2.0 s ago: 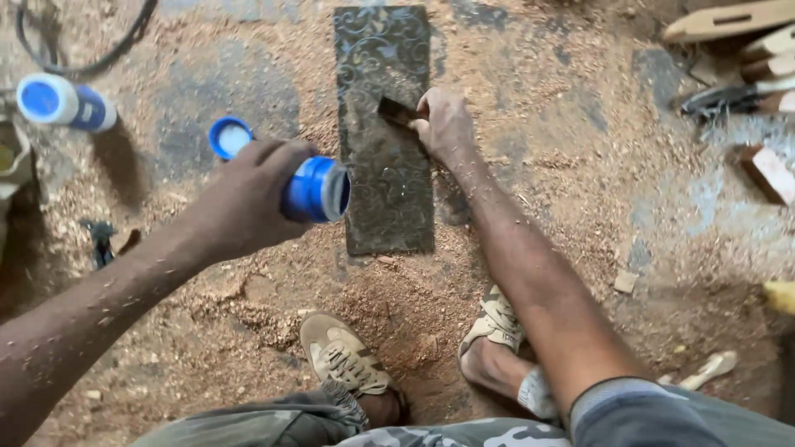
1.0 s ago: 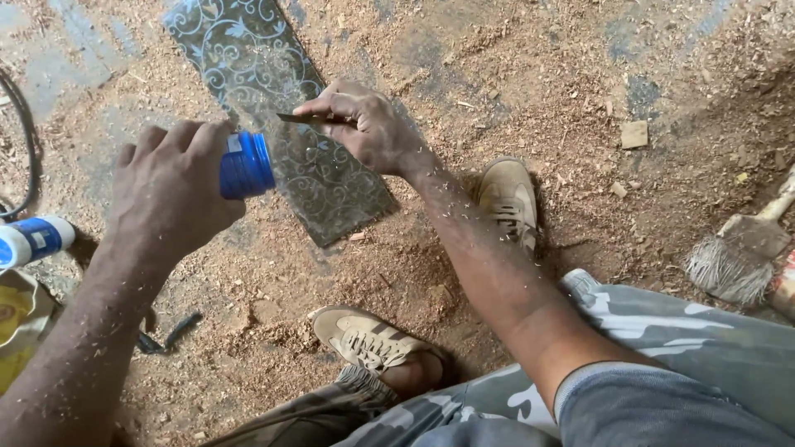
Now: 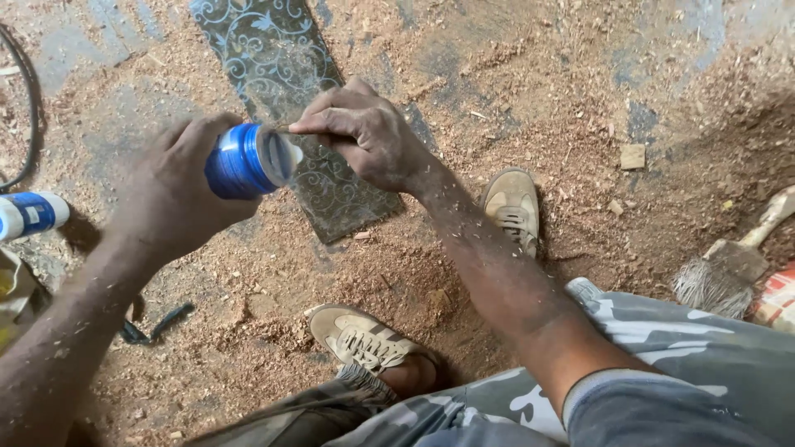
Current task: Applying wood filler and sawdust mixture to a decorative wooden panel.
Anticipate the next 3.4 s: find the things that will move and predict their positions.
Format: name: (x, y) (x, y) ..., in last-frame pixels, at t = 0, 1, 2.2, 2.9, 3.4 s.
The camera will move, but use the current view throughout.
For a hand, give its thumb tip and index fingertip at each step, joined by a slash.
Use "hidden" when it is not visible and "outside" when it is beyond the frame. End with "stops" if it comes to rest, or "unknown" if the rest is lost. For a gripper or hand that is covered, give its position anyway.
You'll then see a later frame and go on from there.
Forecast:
blue glue jar: (248, 161) (230, 173) (187, 308) (226, 322) (240, 297)
blue jar lid: (124, 192) (124, 192) (108, 249) (201, 316) (238, 287)
small flat metal scraper: (293, 130) (377, 166) (346, 95) stops
left hand: (252, 209)/(235, 125) (276, 190)/(194, 144) (221, 318)/(172, 294) (210, 345)/(247, 293) (257, 329)/(244, 284)
right hand: (323, 134)/(301, 135) (383, 179)/(365, 166) (111, 248)/(112, 212) (228, 330)/(185, 304) (235, 304)/(239, 257)

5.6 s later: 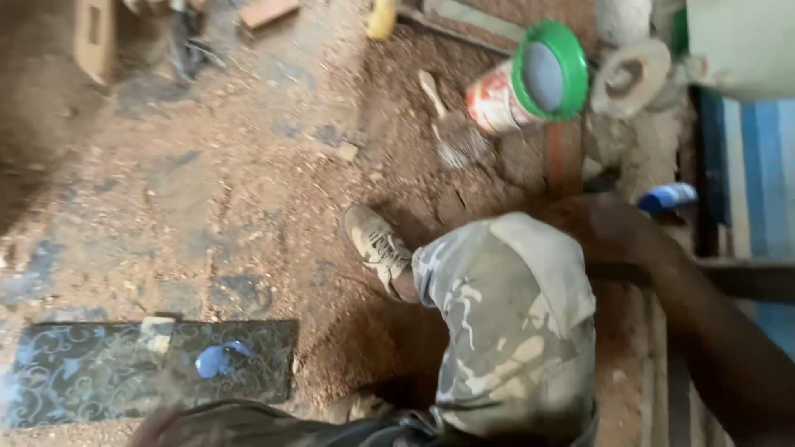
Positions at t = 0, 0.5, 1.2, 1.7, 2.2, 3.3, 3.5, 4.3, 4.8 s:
round green sieve: (549, 72) (661, 118) (575, 70) (412, 169) (278, 166) (317, 212) (319, 216) (193, 315) (175, 332)
red and white plastic bucket: (503, 98) (503, 98) (503, 98) (628, 175) (591, 130) (424, 85) stops
right hand: (574, 223)/(564, 199) (628, 153)/(647, 140) (598, 100)/(578, 102) (666, 179)/(697, 168) (655, 134)/(656, 126) (423, 112)/(417, 103) (434, 115)/(438, 103) (430, 50)/(426, 39) (185, 259)/(183, 257)

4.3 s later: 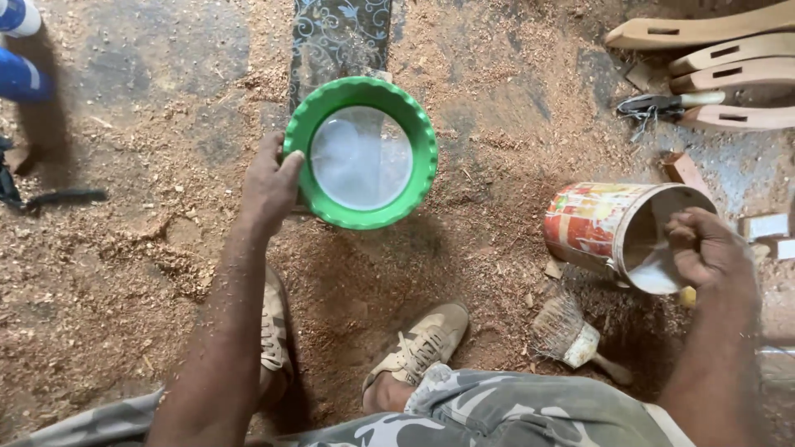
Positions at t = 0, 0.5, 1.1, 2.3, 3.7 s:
round green sieve: (360, 154) (337, 148) (311, 134) (314, 142) (310, 148)
left hand: (293, 155)/(295, 142) (275, 141)/(272, 127) (242, 134)/(246, 128) (239, 140)/(247, 132) (241, 164)/(245, 155)
right hand: (682, 220)/(686, 212) (418, 125)/(416, 122) (378, 118)/(379, 97) (692, 249)/(690, 225) (617, 236)/(653, 234)

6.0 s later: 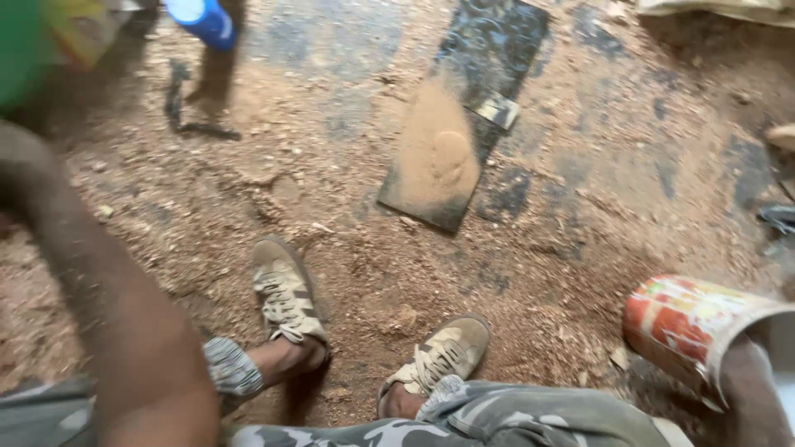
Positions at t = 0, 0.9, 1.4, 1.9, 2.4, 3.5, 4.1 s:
round green sieve: hidden (461, 156) (437, 133) (441, 148) (444, 152) (440, 171) (441, 167)
right hand: (764, 314)/(767, 314) (535, 176)/(538, 180) (542, 175)/(556, 153) (525, 232)/(527, 225) (520, 241)/(526, 232) (525, 238)/(534, 238) (528, 246)/(537, 252)

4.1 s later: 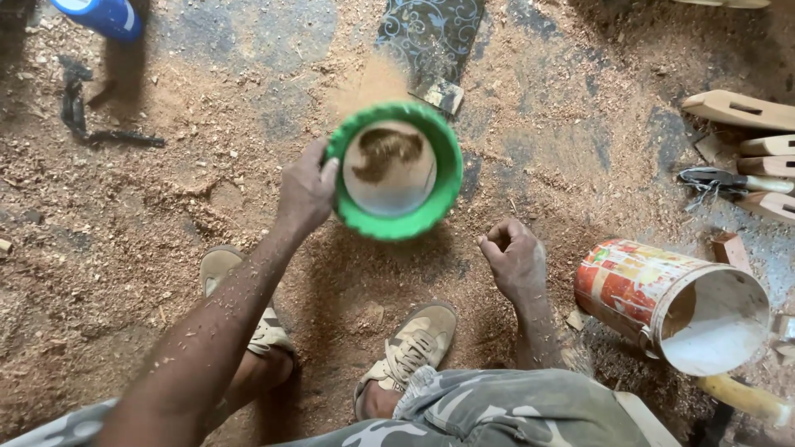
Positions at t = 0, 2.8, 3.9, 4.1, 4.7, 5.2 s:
small flat metal scraper: (440, 94) (440, 94) (440, 94) (470, 102) (470, 114) (445, 145)
round green sieve: (393, 170) outside outside stops
left hand: (324, 157)/(328, 150) (25, 142)/(2, 118) (256, 35)/(232, 24) (255, 189)/(254, 186) (381, 209)/(361, 201) (372, 206)/(367, 203)
right hand: (485, 239)/(494, 245) (490, 258)/(498, 240) (499, 190)/(499, 189) (482, 122)/(500, 107) (487, 126)/(489, 120) (467, 165)/(481, 160)

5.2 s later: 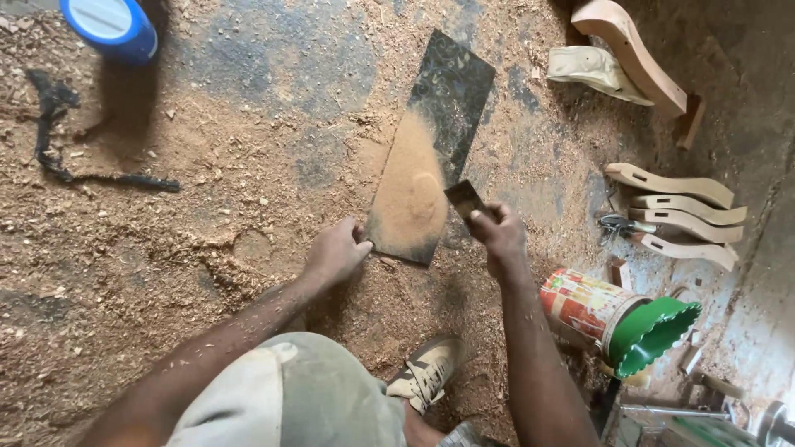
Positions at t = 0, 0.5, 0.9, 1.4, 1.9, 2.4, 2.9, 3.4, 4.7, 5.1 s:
small flat metal scraper: (465, 199) (375, 204) (428, 121) (407, 133) (406, 143) (417, 132) (463, 145) (461, 210) (449, 174) (450, 208)
left hand: (368, 244)/(358, 239) (347, 276)/(342, 272) (347, 278)/(343, 274) (348, 276)/(347, 275) (345, 275)/(343, 272) (345, 273)/(342, 272) (346, 274)/(343, 270) (361, 257)/(353, 256) (381, 256)/(365, 215) (387, 252)/(369, 222)
right hand: (476, 215)/(482, 209) (388, 213)/(397, 211) (436, 137)/(444, 133) (420, 148)/(427, 143) (426, 151)/(429, 148) (434, 144)/(436, 139) (465, 162)/(471, 160) (451, 218)/(464, 216) (460, 182)/(463, 178) (452, 211)/(460, 222)

